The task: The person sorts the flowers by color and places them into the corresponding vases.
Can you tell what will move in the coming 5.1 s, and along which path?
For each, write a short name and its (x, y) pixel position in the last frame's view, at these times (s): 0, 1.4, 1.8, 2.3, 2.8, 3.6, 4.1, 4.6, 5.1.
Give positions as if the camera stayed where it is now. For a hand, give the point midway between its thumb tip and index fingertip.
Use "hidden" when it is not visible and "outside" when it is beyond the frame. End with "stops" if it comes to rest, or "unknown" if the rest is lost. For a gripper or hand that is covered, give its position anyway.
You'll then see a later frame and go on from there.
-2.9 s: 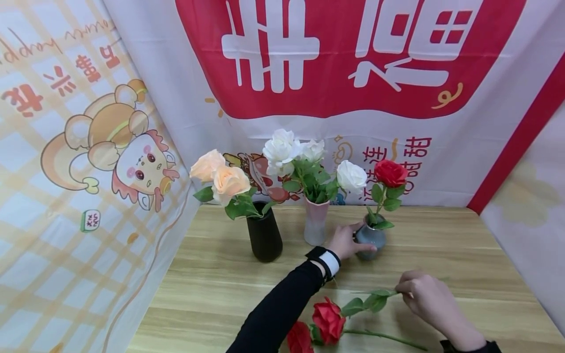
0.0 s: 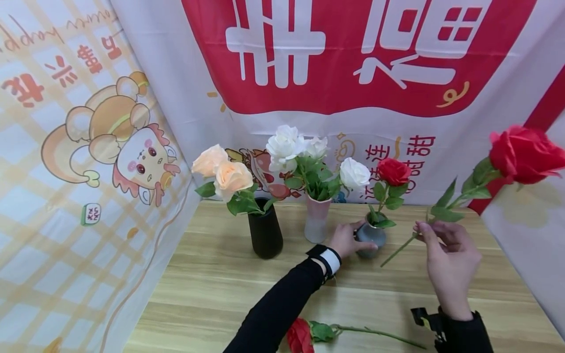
red rose: (521, 157) (533, 170) (435, 162) (382, 176) (366, 180) (371, 182) stops
right hand: (420, 223) (415, 198) (384, 207) (368, 213) (365, 215) (371, 223) (370, 237) (340, 286) (340, 318)

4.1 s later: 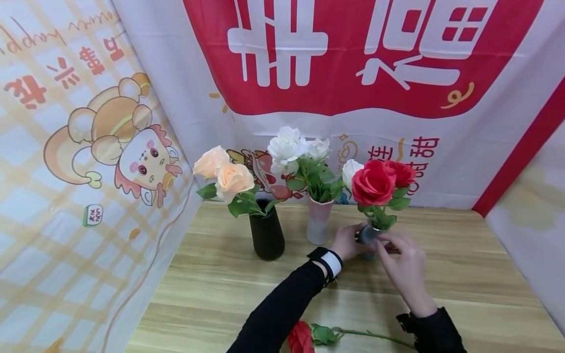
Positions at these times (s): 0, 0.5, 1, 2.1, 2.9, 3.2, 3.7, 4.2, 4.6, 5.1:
red rose: (302, 337) (302, 337) (302, 337) (309, 341) (335, 328) (348, 295) (386, 262) (434, 238) (513, 231) (548, 232)
right hand: (372, 239) (342, 289) (341, 321) (351, 332) (377, 306) (383, 284) (400, 258) (424, 236) (440, 222) (467, 211)

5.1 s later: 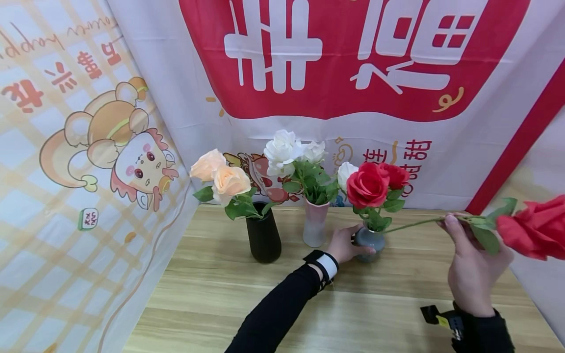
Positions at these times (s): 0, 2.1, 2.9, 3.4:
red rose: (534, 229) hidden (388, 203) (377, 203)

